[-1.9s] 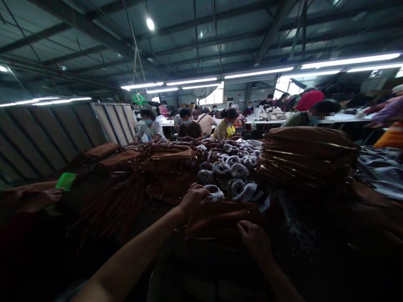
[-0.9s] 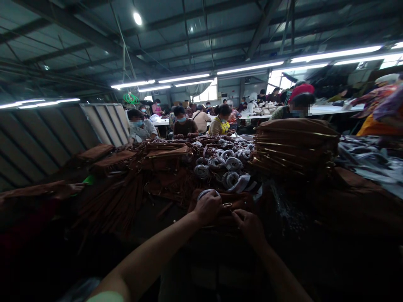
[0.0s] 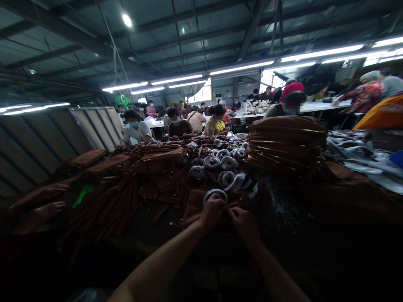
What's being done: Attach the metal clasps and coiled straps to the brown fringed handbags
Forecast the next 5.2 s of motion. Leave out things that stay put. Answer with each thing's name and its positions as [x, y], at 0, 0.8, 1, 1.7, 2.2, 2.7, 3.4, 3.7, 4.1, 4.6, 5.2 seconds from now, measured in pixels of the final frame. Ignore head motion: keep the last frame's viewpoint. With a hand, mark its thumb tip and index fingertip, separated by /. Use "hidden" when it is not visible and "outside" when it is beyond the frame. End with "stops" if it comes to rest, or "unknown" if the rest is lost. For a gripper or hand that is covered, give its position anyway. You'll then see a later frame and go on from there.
coiled strap in white wrap: [215, 199] [215, 198] [215, 199] [214, 198] [212, 199] [212, 199] [213, 199] [213, 200] [214, 200] [217, 197] [226, 247]
left hand: [224, 207]/[228, 206] [225, 206]/[226, 209] [225, 207]/[224, 210] [225, 199]/[228, 201] [225, 201]/[227, 199] [223, 203]/[225, 200] [225, 204]/[223, 202] [225, 205]/[222, 202] [225, 204]/[224, 202] [216, 196]/[214, 191] [204, 196]/[207, 198]
right hand: [230, 209]/[227, 213] [229, 208]/[227, 212] [229, 209]/[227, 213] [234, 200]/[235, 199] [232, 193]/[232, 193] [226, 203]/[227, 202] [227, 203]/[226, 206] [226, 204]/[225, 204] [228, 205]/[225, 205] [222, 198]/[226, 196] [226, 227]/[215, 224]

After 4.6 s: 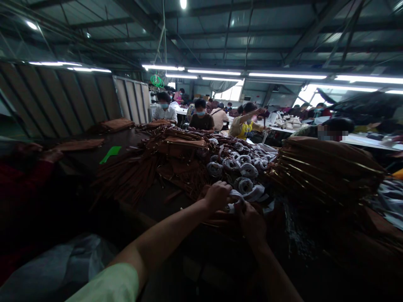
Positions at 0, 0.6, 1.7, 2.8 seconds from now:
coiled strap in white wrap: [234, 200] [232, 251] hidden hidden
left hand: [233, 199]/[232, 194] [221, 195]/[222, 197] [202, 209]/[194, 214] [201, 204]/[194, 205]
right hand: [239, 204]/[241, 203] [236, 232]/[225, 225] [220, 223]/[223, 219] [243, 240]/[243, 247]

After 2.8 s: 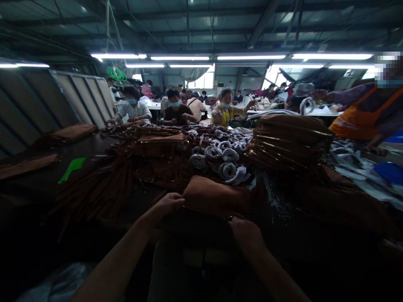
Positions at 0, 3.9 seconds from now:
brown fringed handbag: [216, 198] [171, 178]
left hand: [188, 200]/[182, 202] [166, 164]/[165, 166]
right hand: [233, 222]/[235, 227] [233, 170]/[231, 164]

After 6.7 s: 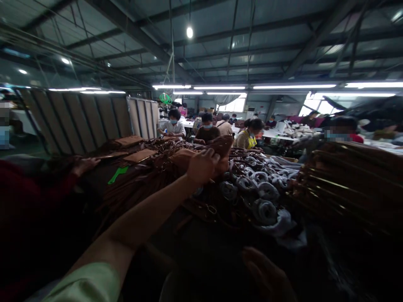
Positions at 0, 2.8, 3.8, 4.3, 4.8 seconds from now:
brown fringed handbag: [213, 158] [267, 248] [267, 248] [267, 247] [268, 252]
left hand: [216, 163]/[216, 162] [291, 291]/[294, 287] [311, 291]/[311, 279] [312, 289]/[310, 276] [306, 288]/[312, 281]
right hand: [258, 255]/[249, 241] [308, 282]/[303, 275] [305, 293]/[297, 280] [304, 294]/[301, 284] [303, 282]/[304, 262]

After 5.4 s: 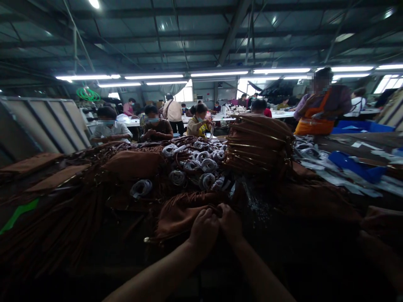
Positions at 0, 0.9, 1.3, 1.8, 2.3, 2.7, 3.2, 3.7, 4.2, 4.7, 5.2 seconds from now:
brown fringed handbag: [190, 216] [194, 212] stops
left hand: [215, 223]/[219, 227] [217, 218]/[216, 217] [217, 218]/[216, 217] [218, 218]/[216, 217] [218, 219]/[216, 216] [217, 219]/[216, 217] [217, 220]/[217, 217] [214, 222]/[217, 217] [214, 218]/[215, 216] [209, 210]/[211, 210] [204, 186]/[204, 184]
right hand: [219, 216]/[216, 208] [252, 185]/[253, 189] [254, 183]/[254, 185] [256, 172]/[255, 173] [250, 171]/[251, 171] [256, 167]/[256, 166] [235, 187]/[236, 188] [220, 222]/[219, 226] [219, 222]/[216, 218] [211, 212]/[211, 211] [213, 210]/[213, 211]

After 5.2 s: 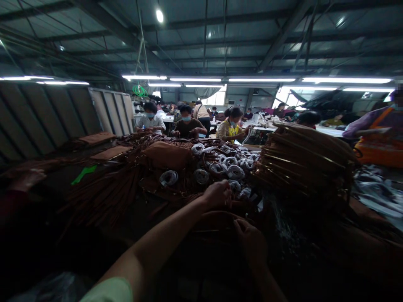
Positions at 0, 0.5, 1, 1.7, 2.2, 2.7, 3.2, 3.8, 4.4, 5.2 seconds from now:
brown fringed handbag: [217, 218] [216, 217] [218, 218] [219, 227] [222, 220] [223, 223] [222, 223] [221, 221] [220, 225] [221, 225]
coiled strap in white wrap: [236, 172] [237, 169] [223, 181] [195, 207] stops
left hand: [230, 193]/[229, 191] [232, 170]/[236, 170] unknown
right hand: [237, 222]/[235, 223] [238, 224]/[235, 225] [238, 224]/[236, 225] [238, 224]/[236, 224] [237, 223]/[234, 223] [236, 222]/[233, 223] [235, 227]/[236, 222] [248, 202]/[247, 202] [237, 215]/[237, 214] unknown

